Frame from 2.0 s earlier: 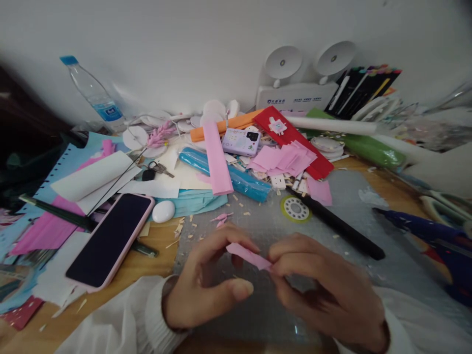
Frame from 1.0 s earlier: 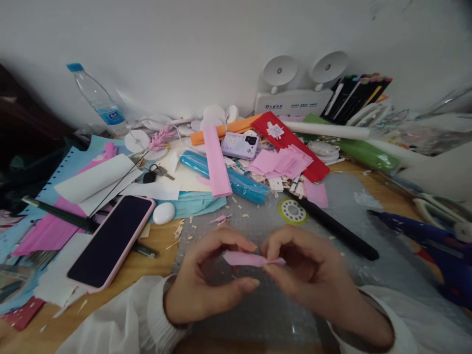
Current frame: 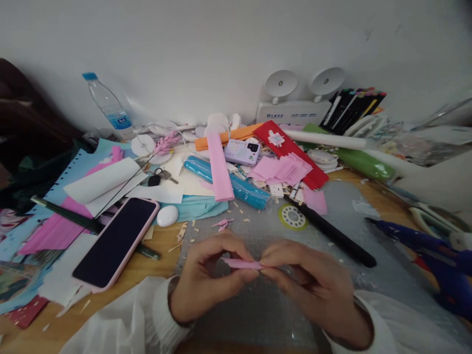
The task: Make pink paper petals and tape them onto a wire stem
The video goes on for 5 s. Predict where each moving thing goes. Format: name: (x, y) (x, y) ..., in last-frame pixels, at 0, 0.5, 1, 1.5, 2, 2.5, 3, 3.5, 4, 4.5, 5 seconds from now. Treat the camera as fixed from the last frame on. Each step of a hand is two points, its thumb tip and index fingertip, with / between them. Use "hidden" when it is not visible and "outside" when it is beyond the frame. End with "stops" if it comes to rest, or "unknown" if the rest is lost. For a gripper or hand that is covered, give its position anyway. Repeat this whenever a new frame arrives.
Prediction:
pink crepe paper petal: (246, 265) (248, 262) (251, 260) (246, 266) (249, 255) (247, 254) (249, 251) (250, 258) (254, 258) (253, 254) (263, 259)
left hand: (258, 275)/(255, 264) (257, 272)/(256, 264) (257, 273)/(255, 262) (257, 278)/(260, 269) (254, 250)/(260, 274) (253, 256)/(257, 263) (242, 238)/(254, 267) (257, 246)/(251, 274) (257, 262)/(260, 258) (252, 259)/(259, 253) (254, 264)/(263, 264)
right hand: (265, 271)/(262, 272) (268, 264)/(263, 275) (263, 283)/(259, 259) (261, 263)/(267, 290) (266, 263)/(257, 262) (260, 254)/(261, 267) (265, 256)/(259, 261) (272, 266)/(255, 256) (261, 248)/(269, 273) (252, 251)/(259, 268) (257, 260)/(265, 268)

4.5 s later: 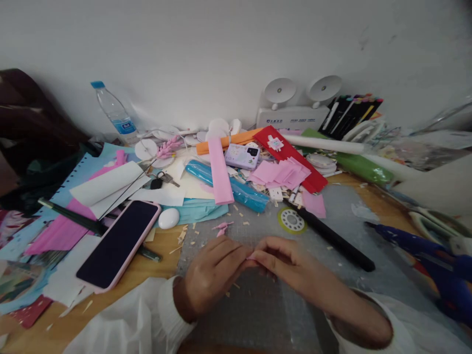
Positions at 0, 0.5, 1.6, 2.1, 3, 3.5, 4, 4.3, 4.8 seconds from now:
pink crepe paper petal: (252, 257) (262, 262) (254, 261) (257, 252) (255, 253) (258, 258) (257, 268) (253, 260) (248, 252)
left hand: (251, 262)/(258, 256) (253, 266)/(262, 267) (254, 257)/(251, 279) (251, 257)/(253, 265) (256, 259)/(256, 282) (257, 266)/(258, 293) (250, 255)/(269, 287) (259, 266)/(259, 268) (244, 255)/(255, 252)
right hand: (251, 253)/(258, 271) (256, 262)/(263, 270) (266, 262)/(251, 268) (255, 253)/(256, 256) (280, 247)/(277, 242) (281, 238)/(300, 272) (267, 265)/(263, 274) (264, 259)/(261, 270) (252, 248)/(256, 262)

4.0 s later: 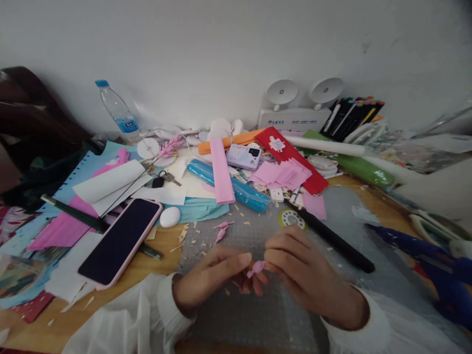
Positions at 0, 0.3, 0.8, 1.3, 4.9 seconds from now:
pink crepe paper petal: (257, 266) (254, 259) (247, 249) (249, 248) (225, 230)
pink paper square: (314, 206) (314, 206) (314, 206) (314, 206) (307, 198)
left hand: (251, 253)/(269, 286) (259, 265)/(259, 267) (245, 254)/(256, 250) (246, 254)/(250, 253) outside
right hand: (268, 264)/(264, 272) (264, 257)/(261, 269) (252, 247)/(257, 261) (252, 244)/(256, 259) (320, 198)/(313, 201)

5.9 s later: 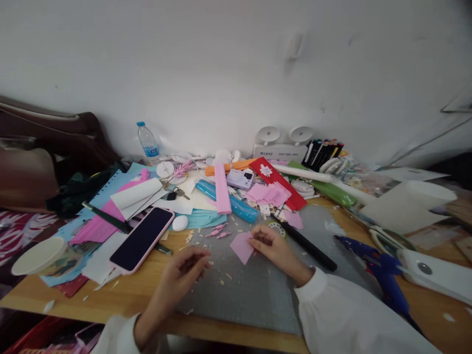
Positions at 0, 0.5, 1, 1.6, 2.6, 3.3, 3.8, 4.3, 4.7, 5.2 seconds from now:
white tissue piece: (176, 206) (176, 206) (185, 203) (185, 199) (234, 247) (238, 251) (233, 283) outside (243, 246) (239, 224)
white tissue strip: hidden hidden hidden hidden hidden hidden (224, 250) (183, 211) (181, 204) (181, 204)
left hand: (209, 259)/(210, 257) (187, 211)/(188, 206) (190, 204)/(187, 206) (193, 196)/(189, 199) (241, 249)/(239, 256) (240, 248)/(241, 258) (225, 228)/(225, 239) (178, 192)/(177, 198) (209, 209)/(212, 203) (238, 236)/(240, 246)
right hand: (248, 239)/(252, 242) (243, 241)/(248, 248) (254, 237)/(251, 230) (259, 236)/(256, 232) (244, 247)/(248, 254) (245, 250)/(243, 253) (248, 315)/(239, 322) (275, 349)/outside (253, 230)/(252, 235) (250, 244)/(247, 245)

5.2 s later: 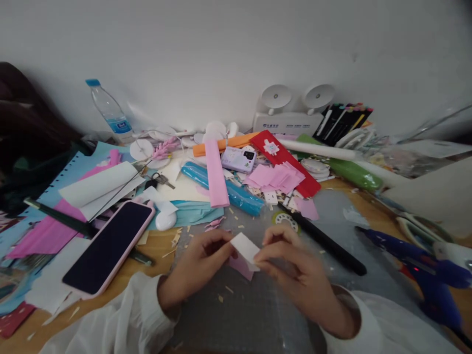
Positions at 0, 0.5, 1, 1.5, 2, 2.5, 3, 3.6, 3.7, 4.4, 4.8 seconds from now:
white tissue piece: (246, 251) (240, 251) (239, 246) (237, 247) (245, 270) (245, 269) (244, 263) (244, 262) (244, 262) (245, 266) (243, 257)
left hand: (239, 243)/(241, 256) (233, 239)/(236, 246) (229, 237)/(230, 234) (229, 234)/(230, 242) (244, 251)/(242, 259) (246, 261)/(245, 260) (248, 262)/(241, 260) (245, 257)/(245, 258) (246, 258)/(244, 259) (243, 259)/(246, 259) (244, 259)/(244, 254)
right hand: (258, 259)/(254, 261) (248, 258)/(246, 262) (250, 261)/(247, 261) (250, 266)/(244, 270) (245, 269)/(250, 268) (251, 259)/(253, 261) (254, 258)/(252, 260) (249, 260)/(250, 255) (249, 261)/(248, 260) (251, 260)/(248, 264) (248, 259)/(249, 257)

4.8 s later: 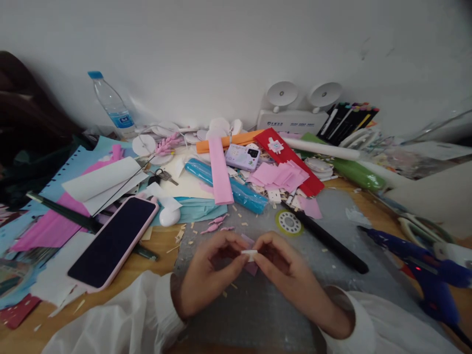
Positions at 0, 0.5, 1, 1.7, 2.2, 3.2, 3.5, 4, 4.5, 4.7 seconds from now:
white tissue piece: (249, 254) (252, 259) (254, 258) (250, 258) (255, 267) (252, 268) (254, 268) (252, 271) (254, 272) (254, 266)
left hand: (251, 255)/(251, 250) (253, 259)/(254, 260) (255, 264)/(254, 264) (256, 263)/(251, 259) (255, 265)/(256, 270) (248, 274)/(253, 277) (248, 273)/(250, 286) (248, 276)/(253, 286) (251, 273)/(252, 290) (255, 264)/(251, 285)
right hand: (254, 255)/(255, 253) (257, 257)/(253, 260) (256, 261)/(256, 263) (251, 261)/(255, 259) (257, 261)/(259, 264) (250, 267)/(257, 271) (255, 272)/(253, 272) (251, 275)/(259, 274) (251, 276)/(261, 273) (257, 270)/(264, 276)

